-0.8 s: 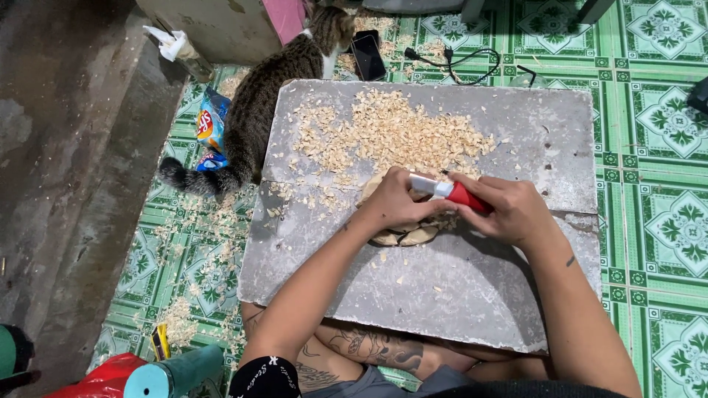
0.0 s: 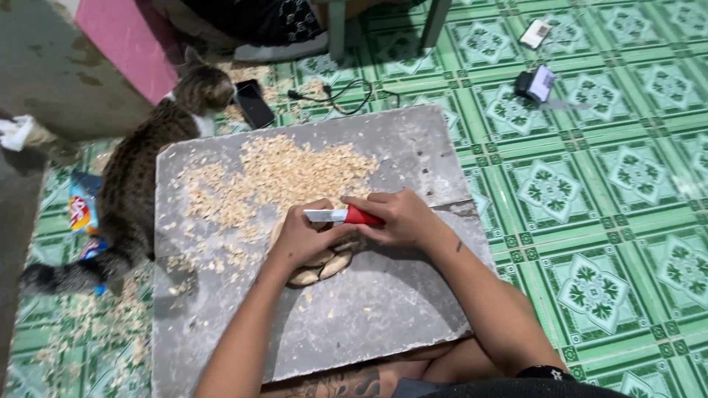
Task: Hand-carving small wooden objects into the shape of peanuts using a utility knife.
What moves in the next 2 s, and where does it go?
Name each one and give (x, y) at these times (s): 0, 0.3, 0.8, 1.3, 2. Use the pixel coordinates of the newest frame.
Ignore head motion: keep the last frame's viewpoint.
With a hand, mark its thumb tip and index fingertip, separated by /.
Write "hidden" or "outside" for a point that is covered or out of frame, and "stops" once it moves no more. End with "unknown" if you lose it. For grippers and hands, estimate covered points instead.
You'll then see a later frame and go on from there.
red-handled utility knife: (347, 216) (343, 223) (344, 223) (342, 221) (348, 190)
carved wooden peanut: hidden (322, 213) (323, 216) (316, 214) (299, 200)
left hand: (355, 233)/(333, 229) (353, 240)/(339, 227) (352, 242)/(339, 229) (348, 237)/(325, 230) (337, 208)/(311, 217)
right hand: (356, 227)/(346, 201) (354, 234)/(340, 209) (353, 236)/(341, 211) (351, 232)/(339, 205) (349, 205)/(344, 179)

